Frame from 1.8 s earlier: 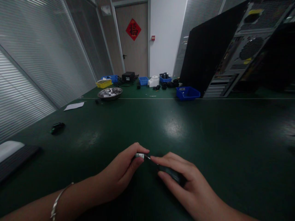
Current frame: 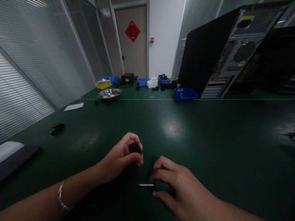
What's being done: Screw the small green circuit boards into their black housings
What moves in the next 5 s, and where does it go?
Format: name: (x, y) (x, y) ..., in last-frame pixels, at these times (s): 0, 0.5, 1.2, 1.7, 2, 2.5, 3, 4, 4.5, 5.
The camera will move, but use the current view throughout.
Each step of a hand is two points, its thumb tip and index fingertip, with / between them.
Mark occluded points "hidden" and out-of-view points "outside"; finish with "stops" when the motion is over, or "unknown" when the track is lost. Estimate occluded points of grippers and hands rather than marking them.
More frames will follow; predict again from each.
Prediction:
green-handled screwdriver: (159, 186) (173, 157) (170, 165) (169, 164) (168, 161) (170, 160) (169, 164) (170, 172) (171, 173) (177, 170)
small black housing: (136, 149) (143, 156) (146, 163) (147, 163) (148, 162) (88, 117) (82, 119) (89, 117) (91, 117) hidden
left hand: (143, 154)/(140, 146) (148, 164)/(148, 151) (157, 180)/(154, 166) (157, 180)/(156, 165) (157, 176)/(160, 165) (88, 113)/(90, 109) (82, 112)/(82, 110) (88, 112)/(89, 110) (91, 112)/(92, 111) unknown
right hand: (159, 194)/(149, 189) (158, 160)/(156, 162) (153, 169)/(155, 172) (153, 170)/(156, 172) (155, 168)/(157, 167) (157, 167)/(159, 170) (156, 170)/(157, 173) (156, 176)/(158, 183) (158, 180)/(161, 189) (162, 172)/(165, 183)

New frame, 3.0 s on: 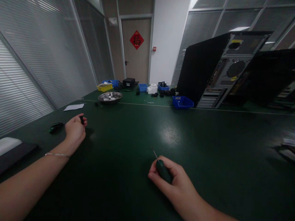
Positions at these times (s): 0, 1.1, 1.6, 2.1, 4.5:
green-handled screwdriver: (162, 168) (162, 175) (163, 176) (168, 173) hidden
small black housing: (82, 120) (89, 118) (91, 118) hidden (138, 155)
left hand: (83, 112)/(83, 111) (89, 113)/(90, 112) (91, 113)/(92, 112) unknown
right hand: (149, 173)/(151, 176) (149, 178)/(151, 185) (150, 182)/(153, 192) (155, 174)/(157, 186) unknown

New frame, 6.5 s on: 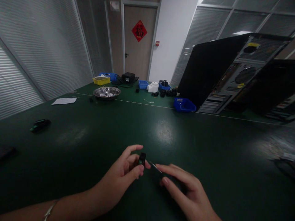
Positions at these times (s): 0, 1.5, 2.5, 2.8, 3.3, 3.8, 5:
green-handled screwdriver: (168, 178) (167, 183) (171, 175) (169, 176) (160, 199) (173, 190) (169, 191)
small black housing: (142, 160) (142, 168) (142, 181) (144, 170) (143, 162) (149, 174) (150, 185)
small green circuit board: (141, 163) (141, 168) (147, 183) (148, 187) (148, 187) (158, 194) (155, 193)
left hand: (144, 167)/(146, 152) (146, 171)/(152, 168) (147, 189)/(151, 185) (148, 182)/(152, 173) (148, 170)/(149, 158) (150, 185)/(154, 165) (154, 203)/(160, 182)
right hand: (163, 179)/(154, 168) (160, 183)/(150, 173) (164, 174)/(156, 164) (161, 181)/(155, 171) (162, 201)/(147, 196) (167, 192)/(161, 192) (160, 193)/(156, 194)

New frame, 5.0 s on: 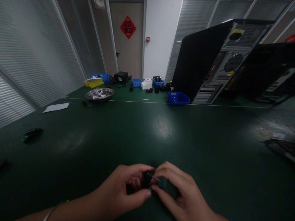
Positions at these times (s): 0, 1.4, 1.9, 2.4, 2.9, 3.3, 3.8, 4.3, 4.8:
green-handled screwdriver: (164, 184) (164, 176) (162, 174) (163, 175) (163, 169) (161, 173) (161, 174) (160, 176) (160, 177)
small black housing: (146, 180) (79, 117) (53, 119) (89, 134) (135, 153) (133, 158) (134, 161) (136, 163) (137, 163)
small green circuit board: (150, 187) hidden hidden hidden (135, 154) (135, 158) (135, 161) (138, 165) (137, 165)
left hand: (151, 197)/(156, 175) (87, 117)/(92, 114) (64, 109)/(63, 107) unknown
right hand: (156, 186)/(151, 188) (156, 182)/(151, 180) (155, 179)/(151, 178) (155, 179)/(151, 179) (160, 174)/(154, 165) (158, 177)/(146, 166) (157, 178)/(144, 168) stops

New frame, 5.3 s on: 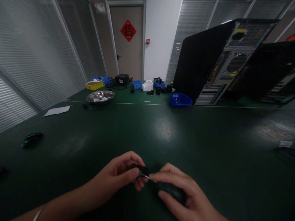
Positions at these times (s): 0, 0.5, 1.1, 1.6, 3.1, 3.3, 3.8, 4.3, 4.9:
green-handled screwdriver: (165, 187) (165, 186) (166, 184) (166, 185) (166, 183) (169, 178) (164, 189) (159, 196) (167, 184)
small black housing: (142, 170) (135, 158) (137, 165) (137, 169) (132, 164) (132, 172) (131, 170) (139, 166) (148, 178)
small green circuit board: (141, 174) (138, 170) (136, 166) (137, 169) (138, 167) (140, 174) (147, 193) (149, 192) (152, 191)
left hand: (140, 171)/(145, 168) (137, 158)/(142, 157) (139, 169)/(146, 164) (138, 172)/(149, 168) (139, 167)/(142, 163) (139, 183)/(139, 175) (141, 181)/(141, 175) (142, 172)/(148, 156) (149, 190)/(152, 171)
right hand: (163, 193)/(148, 180) (163, 191)/(148, 177) (161, 187)/(148, 175) (163, 189)/(148, 177) (162, 185)/(150, 173) (163, 180)/(153, 169) (158, 193)/(148, 182) (159, 199)/(149, 199) (153, 189)/(156, 192)

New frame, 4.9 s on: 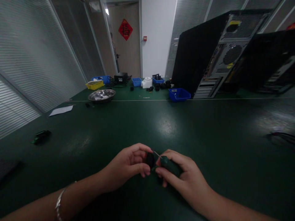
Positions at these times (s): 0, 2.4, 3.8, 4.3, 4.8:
small black housing: (150, 160) hidden (138, 153) (141, 154) (142, 156)
small green circuit board: (154, 169) hidden (140, 153) (143, 155) (143, 157)
right hand: (155, 168)/(158, 171) (159, 169)/(160, 172) (161, 166)/(150, 156) (160, 169)/(149, 158) (159, 169)/(149, 158)

